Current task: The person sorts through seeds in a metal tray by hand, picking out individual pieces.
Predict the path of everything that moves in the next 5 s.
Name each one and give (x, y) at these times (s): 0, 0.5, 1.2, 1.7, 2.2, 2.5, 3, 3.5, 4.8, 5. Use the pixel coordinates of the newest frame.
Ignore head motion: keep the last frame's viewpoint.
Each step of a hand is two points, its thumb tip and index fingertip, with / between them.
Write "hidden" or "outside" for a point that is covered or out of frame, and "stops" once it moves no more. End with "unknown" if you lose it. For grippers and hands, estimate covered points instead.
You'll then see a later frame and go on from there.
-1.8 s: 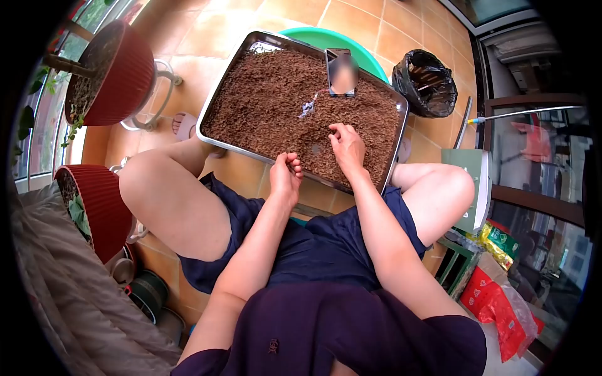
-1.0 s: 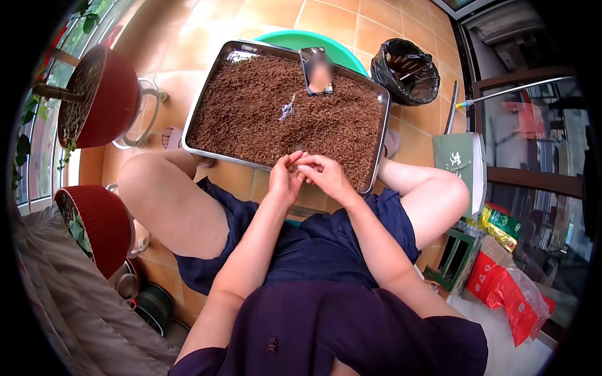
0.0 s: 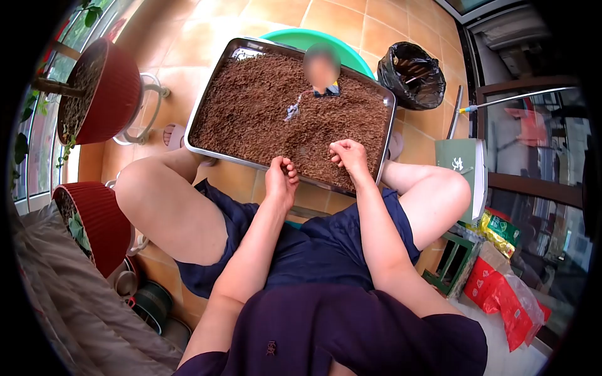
left hand: (281, 156)/(286, 161) (284, 158)/(288, 162) (285, 158)/(290, 163) (309, 154)/(310, 153) (295, 150)/(298, 151) (293, 148)/(296, 147) (271, 152)/(279, 151) (273, 154)/(278, 164) (284, 160)/(295, 156) (281, 157)/(290, 154)
right hand: (332, 144)/(332, 147) (352, 141)/(359, 140) (344, 140)/(344, 140) (317, 158)/(320, 156) (313, 166)/(318, 165) (349, 145)/(355, 140) (354, 138)/(355, 131) (334, 147)/(337, 143) (298, 169)/(297, 166) (324, 155)/(324, 154)

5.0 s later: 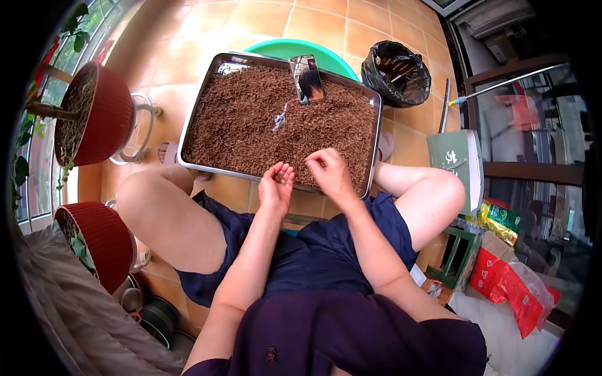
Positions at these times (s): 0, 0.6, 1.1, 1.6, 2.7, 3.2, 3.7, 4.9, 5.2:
left hand: (271, 166)/(280, 163) (260, 166)/(266, 160) (268, 164)/(273, 160) (271, 164)/(278, 161) (263, 165)/(269, 168) stops
right hand: (312, 161)/(311, 160) (329, 167)/(331, 163) (330, 155)/(331, 159) (334, 153)/(335, 155) (331, 149)/(332, 150) (320, 151)/(322, 151) (318, 156)/(321, 155) (313, 150)/(319, 149) (311, 150)/(318, 148)

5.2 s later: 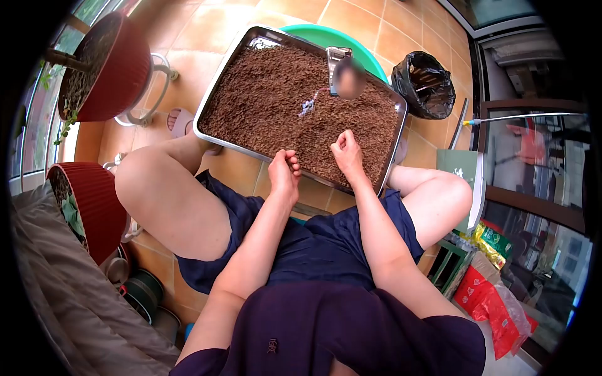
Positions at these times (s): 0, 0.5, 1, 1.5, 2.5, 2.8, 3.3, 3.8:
left hand: (283, 150)/(292, 153) (282, 149)/(290, 153) (286, 150)/(295, 153) (287, 151)/(296, 154) (294, 152)/(300, 155) (290, 152)/(297, 155) (293, 150)/(302, 153) (322, 150)/(324, 148)
right hand: (335, 143)/(342, 142) (328, 133)/(329, 131) (337, 140)/(340, 140) (334, 139)/(335, 136) (339, 147)/(340, 147) (318, 128)/(324, 132) (342, 136)/(341, 137) (331, 149)/(334, 150)

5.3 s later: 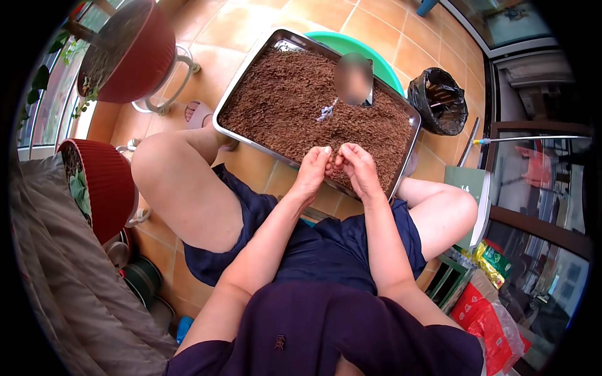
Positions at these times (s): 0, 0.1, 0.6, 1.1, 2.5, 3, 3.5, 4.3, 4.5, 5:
left hand: (329, 149)/(330, 157) (326, 146)/(329, 153) (338, 165)/(343, 171) (346, 189)/(352, 192) (341, 164)/(338, 170) (335, 157)/(342, 157) (329, 154)/(333, 153) (296, 152)/(301, 159) (305, 152)/(308, 160) (302, 152)/(306, 160)
right hand: (346, 147)/(342, 151) (336, 149)/(338, 148) (311, 155)/(308, 151) (376, 162)/(379, 158) (349, 163)/(347, 164) (341, 166)/(343, 167) (344, 163)/(348, 167) (346, 161)/(345, 163) (355, 147)/(358, 146) (350, 145)/(351, 146)

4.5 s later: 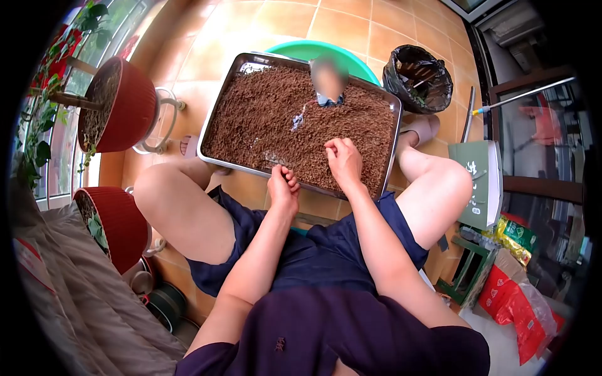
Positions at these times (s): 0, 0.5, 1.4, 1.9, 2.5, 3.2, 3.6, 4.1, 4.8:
left hand: (279, 165)/(284, 172) (276, 166)/(281, 172) (267, 168)/(274, 174) (263, 170)/(270, 175) (273, 168)/(281, 173) (276, 167)/(285, 160) (272, 168)/(281, 164) (276, 167)/(282, 162) (276, 172)/(280, 165)
right hand: (329, 149)/(331, 147) (327, 147)/(328, 148) (312, 151)/(313, 150) (298, 155)/(300, 154) (309, 151)/(306, 155) (293, 166)/(293, 164) (299, 141)/(301, 131) (353, 148)/(353, 142) (310, 148)/(310, 148)

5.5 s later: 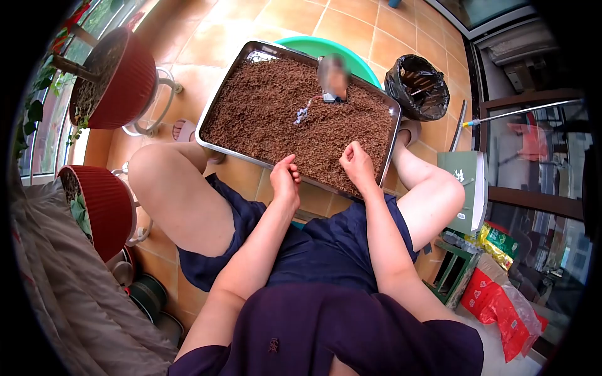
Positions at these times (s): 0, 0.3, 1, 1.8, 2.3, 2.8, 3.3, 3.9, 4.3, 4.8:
left hand: (288, 161)/(293, 155) (288, 161)/(293, 156) (289, 161)/(294, 155) (278, 164)/(282, 156) (277, 163)/(281, 156) (277, 168)/(280, 160) (273, 164)/(280, 159) (295, 155)/(300, 155) (303, 152)/(307, 157) (293, 150)/(305, 146)
right hand: (343, 155)/(350, 153) (329, 158)/(332, 155) (330, 144)/(330, 151) (274, 106)/(278, 89) (306, 150)/(299, 142) (339, 153)/(341, 150) (296, 136)/(298, 135) (308, 145)/(309, 147) (313, 155)/(315, 154) (308, 155)/(310, 153)

